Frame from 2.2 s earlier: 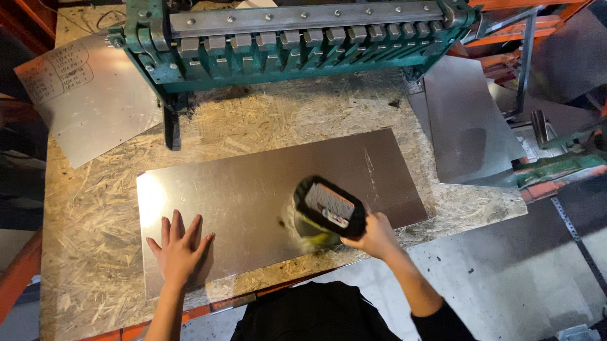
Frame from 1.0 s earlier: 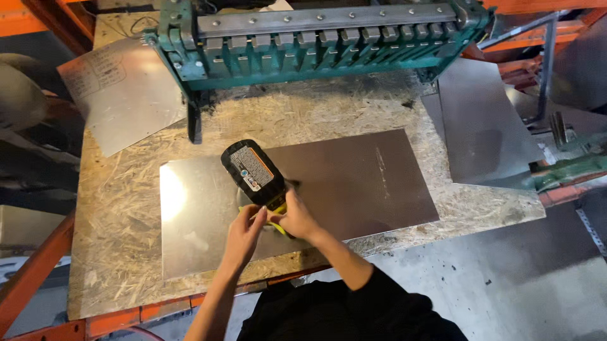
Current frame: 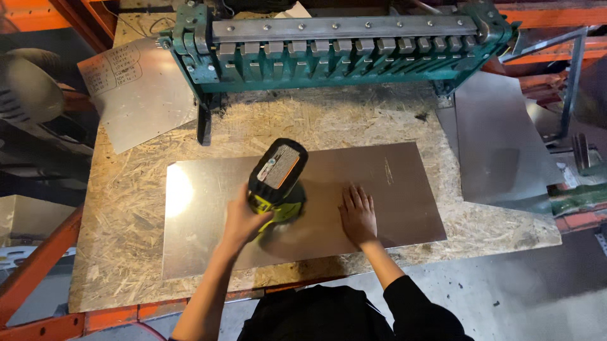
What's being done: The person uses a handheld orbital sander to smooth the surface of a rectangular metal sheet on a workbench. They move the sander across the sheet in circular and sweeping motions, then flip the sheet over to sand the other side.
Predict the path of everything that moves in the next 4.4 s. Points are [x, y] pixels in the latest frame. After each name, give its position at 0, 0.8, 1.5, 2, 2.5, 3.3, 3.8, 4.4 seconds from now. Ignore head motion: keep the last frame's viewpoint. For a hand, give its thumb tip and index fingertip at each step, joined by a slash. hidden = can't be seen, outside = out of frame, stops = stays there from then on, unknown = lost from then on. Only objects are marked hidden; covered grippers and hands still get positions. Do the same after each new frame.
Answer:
green and black orbital sander: [278, 188] [287, 154] [255, 157] [264, 168] [204, 177] [170, 173] [184, 209] [174, 223]
left hand: [276, 210]/[257, 181] [284, 173]/[264, 153] [259, 177]/[235, 157] [266, 189]/[242, 170] [213, 201]/[181, 186] [170, 190]/[139, 173] [183, 235]/[154, 217] [181, 255]/[147, 240]

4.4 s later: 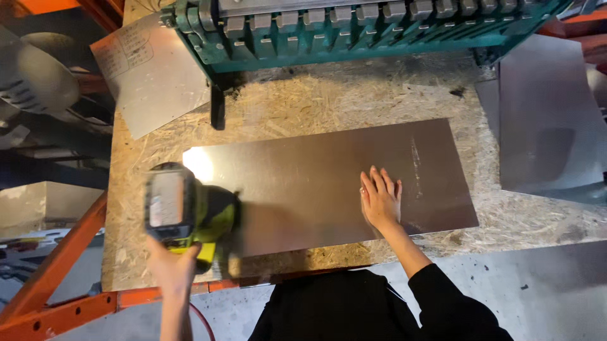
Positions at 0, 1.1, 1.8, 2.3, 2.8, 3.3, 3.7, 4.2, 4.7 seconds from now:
green and black orbital sander: [190, 214] [245, 184] [282, 175] [329, 219] [309, 203] [273, 222] [282, 218] [235, 202] [240, 224]
left hand: [198, 246]/[164, 231] [251, 211]/[225, 198] [283, 207]/[258, 182] [312, 254]/[303, 210] [304, 242]/[284, 207] [268, 257]/[245, 225] [276, 260]/[259, 226] [245, 239]/[218, 224] [243, 261]/[215, 235]
right hand: [364, 190]/[362, 174] [367, 192]/[364, 174] [363, 190]/[367, 175] [373, 203]/[369, 175] [366, 189]/[368, 174] stops

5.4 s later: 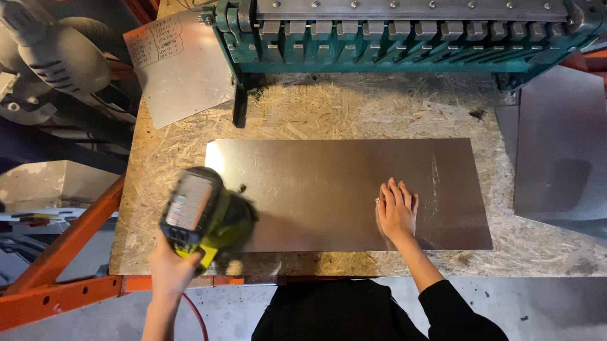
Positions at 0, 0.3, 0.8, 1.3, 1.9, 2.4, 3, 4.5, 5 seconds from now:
green and black orbital sander: [206, 218] [197, 226] [188, 204] [194, 231] [239, 229] [285, 210] [273, 182] [223, 195] [203, 218]
left hand: [199, 256]/[176, 226] [194, 267]/[170, 234] [193, 238]/[162, 213] [187, 270]/[163, 241] [222, 267]/[209, 226] [276, 248]/[261, 220] [275, 221]/[252, 196] [221, 231]/[196, 206] [197, 254]/[172, 231]

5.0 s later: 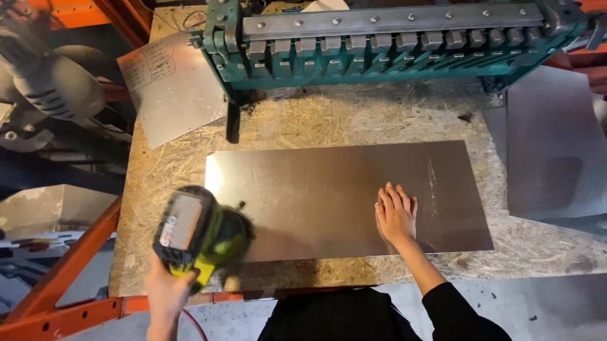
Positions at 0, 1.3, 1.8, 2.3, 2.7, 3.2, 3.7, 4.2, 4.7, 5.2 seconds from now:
green and black orbital sander: [200, 236] [206, 234] [207, 204] [186, 197] [227, 208] [214, 185] [197, 174] [262, 170] [279, 186] [218, 207]
left hand: [195, 273]/[169, 250] [198, 272]/[181, 240] [208, 231]/[182, 211] [192, 222]/[164, 207] [226, 240]/[203, 214] [214, 208]/[185, 186] [200, 194]/[169, 175] [265, 198]/[242, 179] [275, 215]/[256, 189] [209, 231]/[186, 211]

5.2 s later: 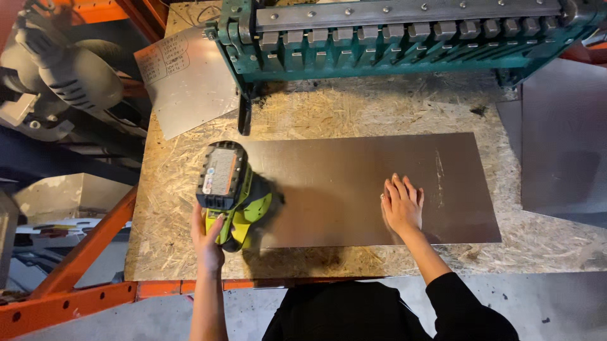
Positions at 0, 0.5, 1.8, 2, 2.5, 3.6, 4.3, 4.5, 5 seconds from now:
green and black orbital sander: [230, 194] [232, 196] [251, 185] [211, 189] [137, 210] [144, 206] stops
left hand: [221, 216]/[200, 197] [218, 231]/[203, 206] [243, 223]/[226, 198] [212, 225]/[188, 203] [136, 240]/[118, 229] [217, 232]/[201, 231] [212, 223]/[204, 235] [207, 224]/[207, 238] [213, 229]/[213, 246]
right hand: [384, 197]/[387, 182] [384, 197]/[387, 183] [384, 196]/[386, 181] [384, 197]/[387, 181] [387, 193]/[389, 181] [484, 228]/[501, 226] [476, 214]/[507, 222] [484, 212]/[517, 224] [478, 218]/[502, 211]

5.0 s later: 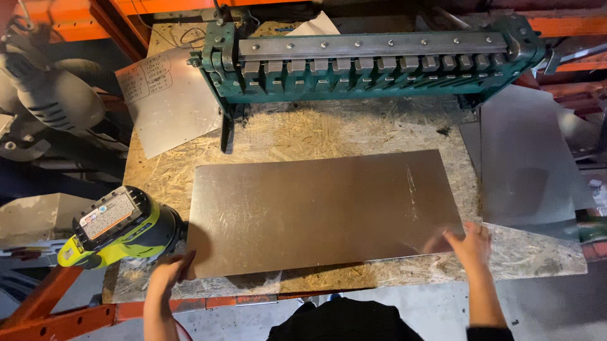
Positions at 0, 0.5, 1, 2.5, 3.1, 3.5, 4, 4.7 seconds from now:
long rectangular metal sheet: [325, 211] [329, 214] [332, 214] [345, 203] [335, 199] [325, 201] [324, 193] [325, 208]
left hand: [194, 251]/[194, 268] [190, 262]/[187, 271] [188, 256]/[181, 257] [242, 172]/[234, 165] [259, 153]/[251, 147] [266, 156]/[261, 147] [232, 229]/[216, 216] [222, 258]/[207, 244]
right hand: [444, 232]/[464, 225] [410, 262]/[408, 239] [412, 242]/[408, 234] [432, 159]/[438, 153] [389, 147]/[395, 139] [372, 145]/[382, 144] [414, 173]/[426, 162] [425, 235]/[440, 223]

